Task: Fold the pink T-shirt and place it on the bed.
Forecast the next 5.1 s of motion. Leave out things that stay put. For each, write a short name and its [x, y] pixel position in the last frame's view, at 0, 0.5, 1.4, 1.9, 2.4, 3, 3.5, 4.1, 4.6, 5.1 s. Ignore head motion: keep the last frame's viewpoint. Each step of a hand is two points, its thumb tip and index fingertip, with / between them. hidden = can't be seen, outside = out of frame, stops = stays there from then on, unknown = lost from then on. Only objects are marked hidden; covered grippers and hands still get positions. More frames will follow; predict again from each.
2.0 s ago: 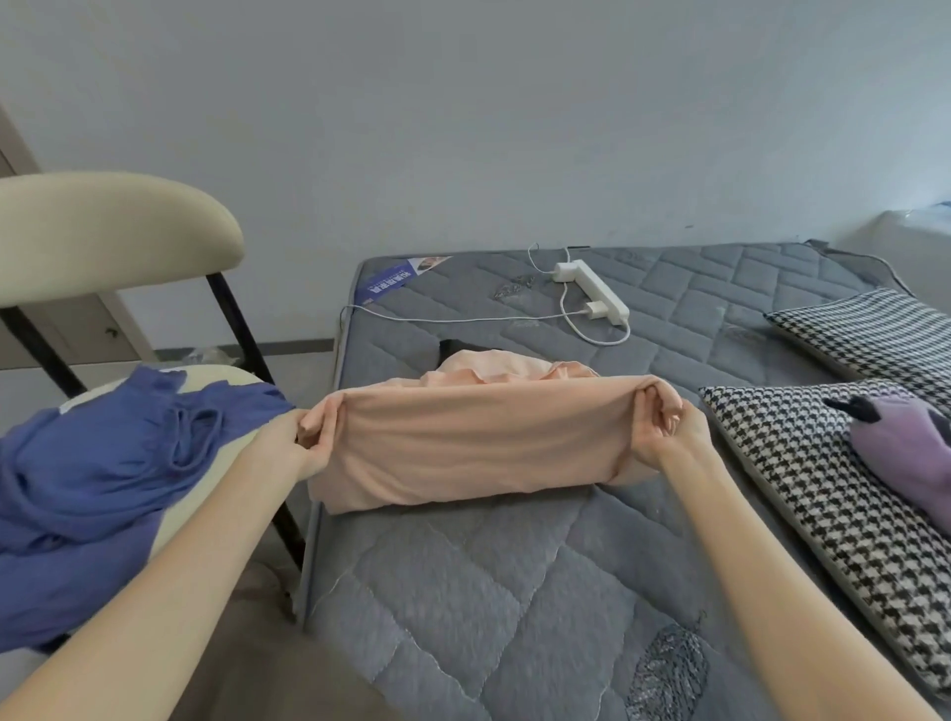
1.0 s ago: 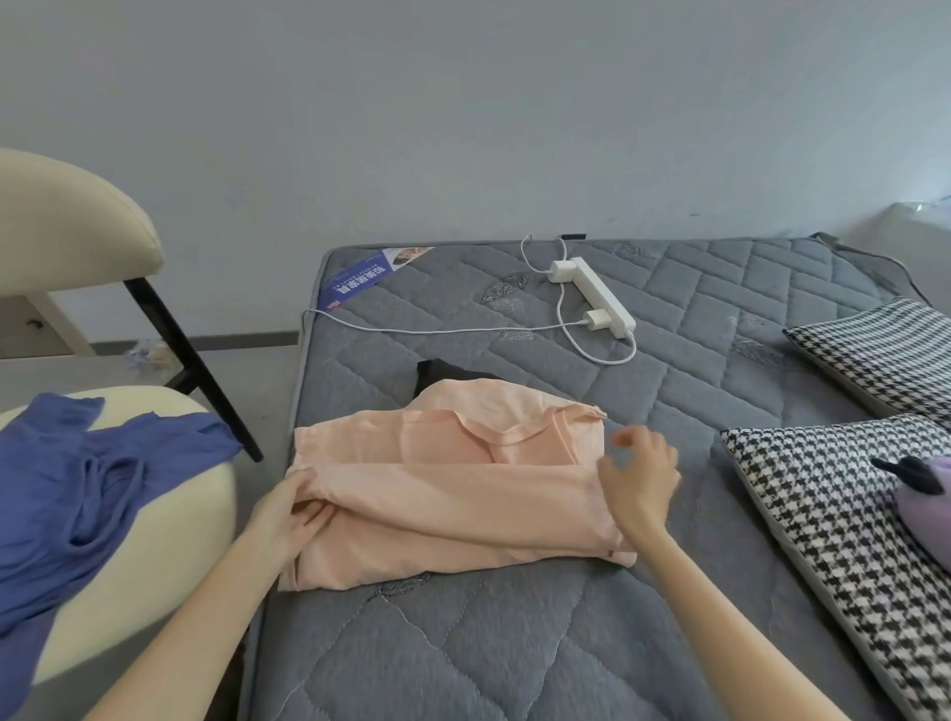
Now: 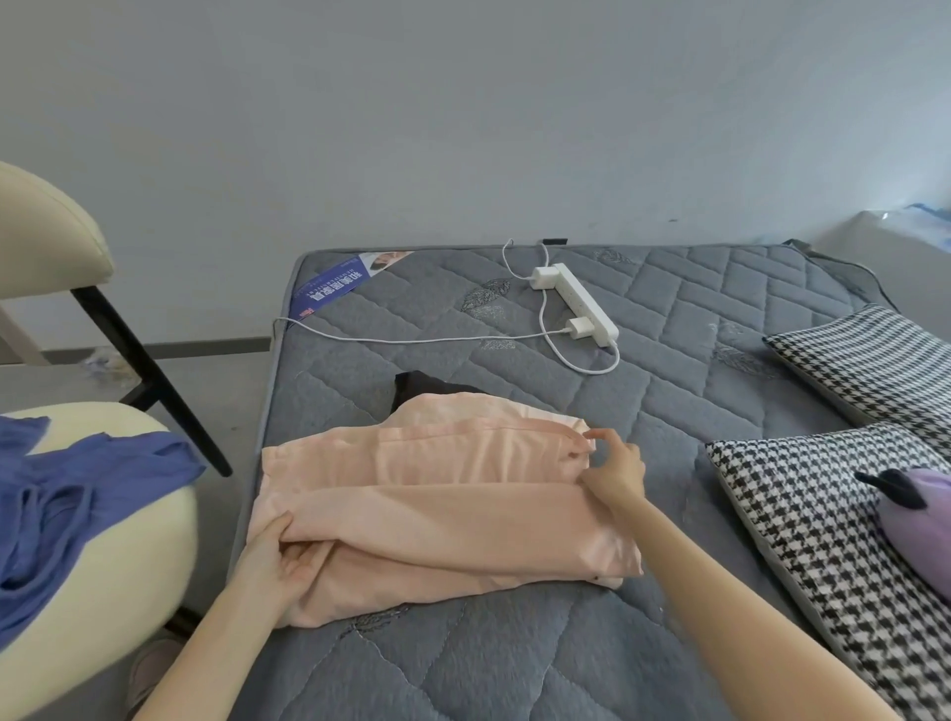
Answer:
pink T-shirt: [446, 505] [446, 506] [445, 513] [439, 479] [439, 484] [440, 486] [444, 484] [446, 492] stops
left hand: [294, 509]/[298, 510] [290, 506]/[293, 507] [296, 485]/[293, 482] [295, 420]/[304, 415] [383, 493]/[375, 457] [316, 483]/[287, 483] [298, 485]/[280, 490] [275, 503]/[261, 515] [258, 525]/[250, 550] [376, 508]/[359, 468]
right hand: [590, 469]/[585, 440] [619, 406]/[608, 404] [587, 561]/[558, 525] [563, 396]/[547, 391] [507, 460]/[507, 423] [590, 491]/[609, 486] [587, 492]/[590, 505] [611, 473]/[619, 494] [633, 474]/[639, 510] [617, 537]/[640, 561]

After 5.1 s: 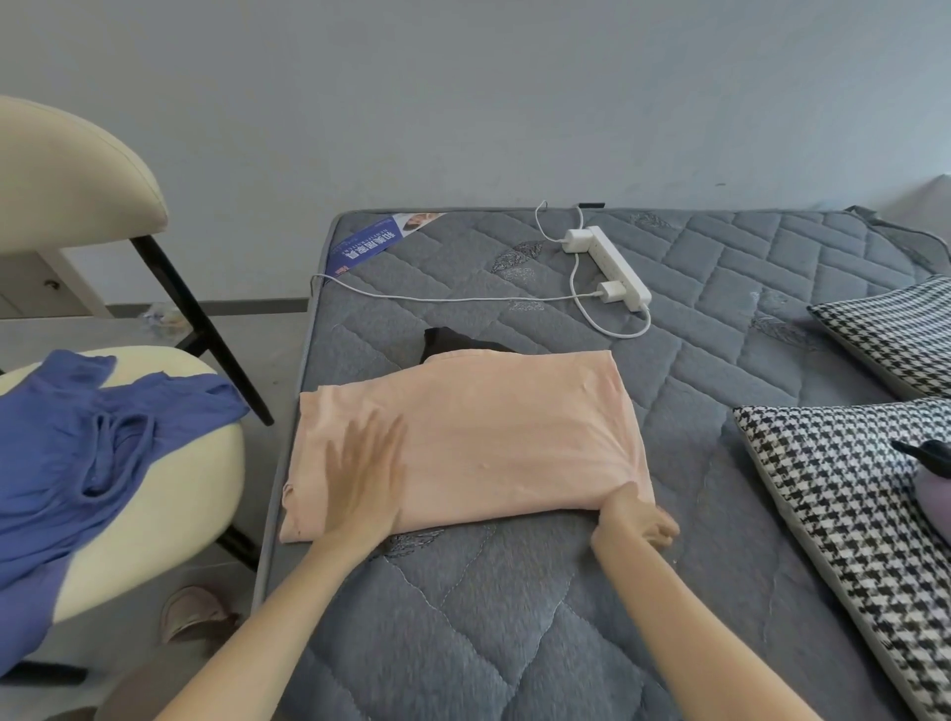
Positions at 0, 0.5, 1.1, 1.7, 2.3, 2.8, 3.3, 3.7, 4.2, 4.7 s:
pink T-shirt: [473, 439] [475, 440] [415, 438] [418, 439] [417, 435] [416, 440] [460, 435] [433, 437] [418, 439] [327, 458]
left hand: [403, 447]/[389, 410] [380, 466]/[356, 432] [354, 444]/[372, 453] [370, 382]/[368, 373] [362, 361]/[369, 383] [399, 408]/[367, 419] [462, 343]/[467, 338] [426, 424]/[393, 378] [398, 456]/[402, 433] [282, 433]/[301, 447]
right hand: [635, 492]/[657, 517] [625, 441]/[621, 457] [390, 519]/[410, 456] [485, 523]/[467, 487] [483, 506]/[478, 502] [492, 510]/[483, 497] [524, 506]/[529, 495] [514, 436]/[519, 431] [469, 418]/[474, 387] [362, 415]/[353, 387]

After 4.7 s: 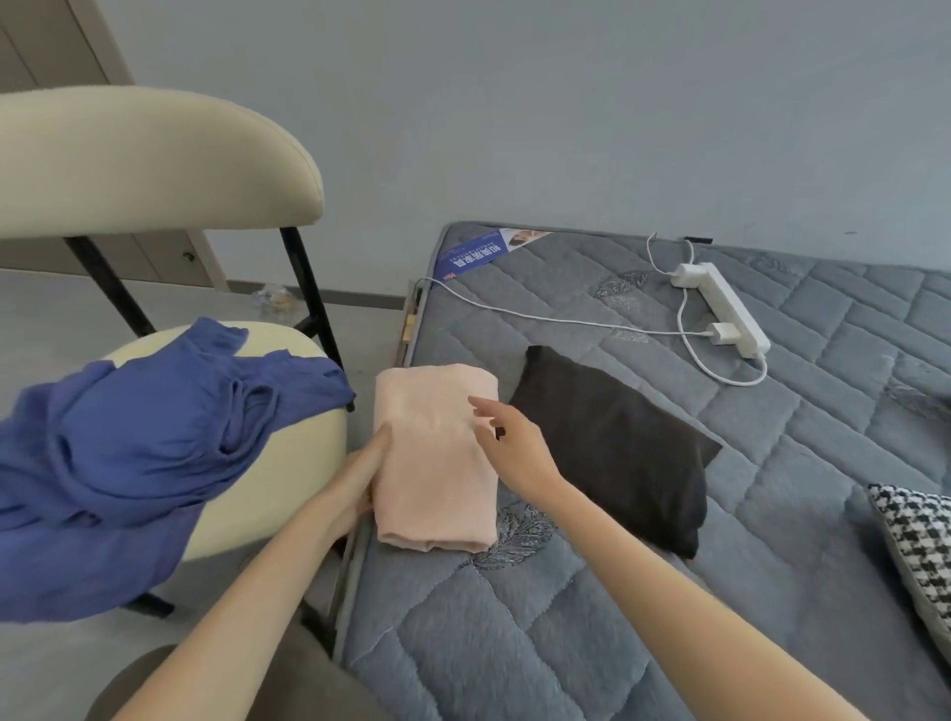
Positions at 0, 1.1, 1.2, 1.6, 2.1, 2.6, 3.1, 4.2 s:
pink T-shirt: [435, 458] [459, 435] [460, 449] [440, 454] [440, 451] [439, 458] [446, 457] [500, 525]
left hand: [397, 426]/[408, 442] [460, 367]/[460, 367] [439, 388]/[436, 391] [419, 422]/[406, 418] [410, 434]/[409, 396] [438, 467]/[405, 430] [414, 451]/[390, 446] [512, 549]/[512, 570]
right hand: [479, 423]/[471, 394] [546, 433]/[536, 414] [546, 434]/[536, 417] [468, 446]/[465, 409] [473, 458]/[470, 430] [462, 411]/[464, 378] [483, 465]/[505, 436] [535, 496]/[542, 474]

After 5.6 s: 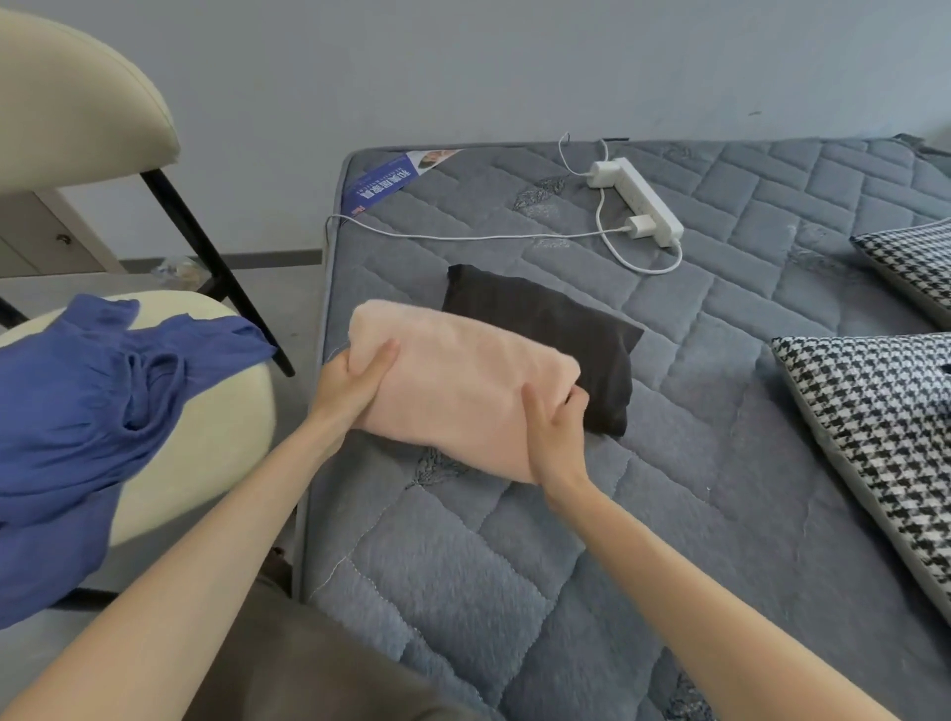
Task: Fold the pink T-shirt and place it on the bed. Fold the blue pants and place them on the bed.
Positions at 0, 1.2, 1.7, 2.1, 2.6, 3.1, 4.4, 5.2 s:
pink T-shirt: [461, 391] [537, 351] [534, 347] [525, 341] [525, 341] [525, 341] hidden hidden
blue pants: [74, 401] [74, 401] [74, 401] [74, 401] [74, 401] [10, 433] hidden hidden
left hand: [393, 338]/[381, 350] [530, 321]/[518, 287] [501, 331]/[489, 295] [419, 292]/[414, 257] [47, 421]/[37, 380] outside unknown
right hand: [533, 381]/[563, 377] [578, 330]/[591, 304] [586, 336]/[602, 310] [520, 287]/[519, 246] [223, 354]/[204, 326] [108, 458]/[111, 455] unknown

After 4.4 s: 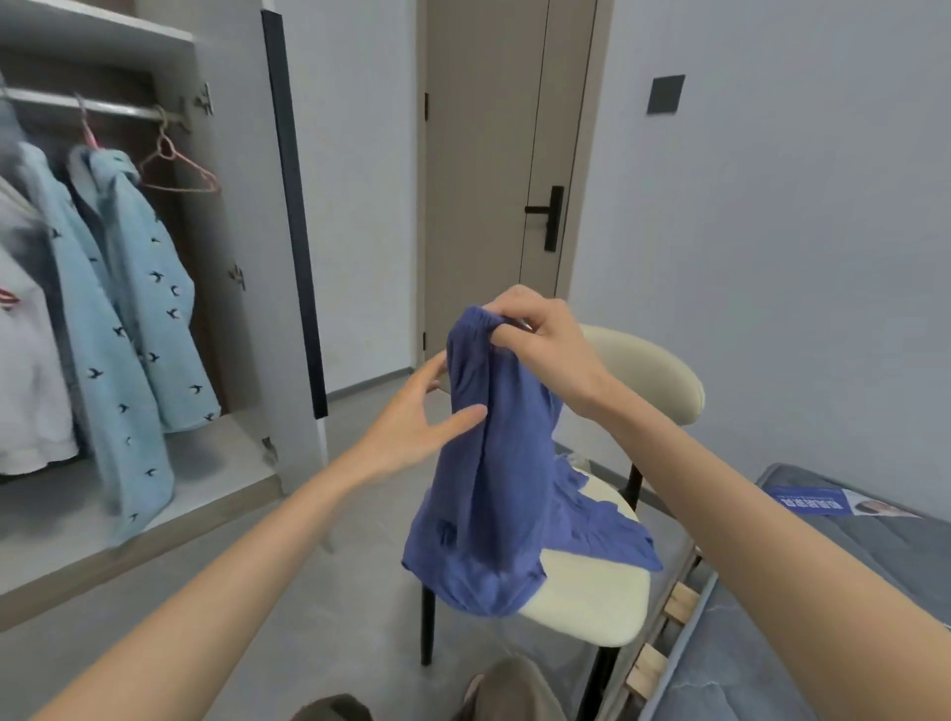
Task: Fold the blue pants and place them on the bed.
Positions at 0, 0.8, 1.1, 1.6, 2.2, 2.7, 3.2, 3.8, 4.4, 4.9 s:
blue pants: [498, 461] [337, 473] [273, 484] [63, 533] [125, 520] [311, 487] [337, 496] [343, 503] [307, 515] [296, 517]
left hand: [481, 402]/[460, 346] [254, 365]/[232, 358] [85, 297]/[103, 331] outside outside [101, 301]/[42, 317] [160, 312]/[152, 318] [233, 319]/[255, 312] [231, 320]/[250, 322] [200, 314]/[224, 315]
right hand: [500, 339]/[472, 334] [348, 304]/[364, 326] [257, 355]/[319, 351] [84, 303]/[110, 319] [255, 276]/[270, 294] [383, 283]/[359, 276] [422, 298]/[396, 293] [357, 285]/[325, 274] [310, 308]/[266, 295] [239, 411]/[251, 394]

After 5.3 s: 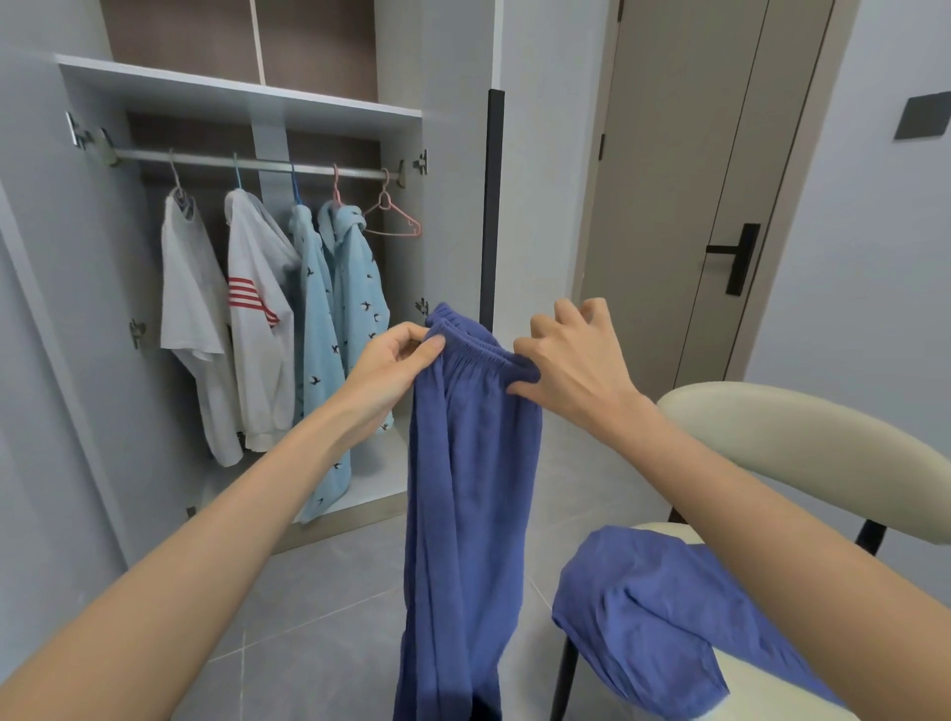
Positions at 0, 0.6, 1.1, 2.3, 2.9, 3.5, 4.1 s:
blue pants: [468, 528] [436, 530] [422, 530] [454, 524] [880, 665] outside hidden
left hand: [439, 338]/[447, 346] [403, 326]/[409, 338] [377, 322]/[382, 330] [484, 312]/[484, 317] outside unknown
right hand: [525, 386]/[546, 374] [470, 392]/[496, 373] [478, 360]/[489, 353] [590, 311]/[573, 315] outside unknown

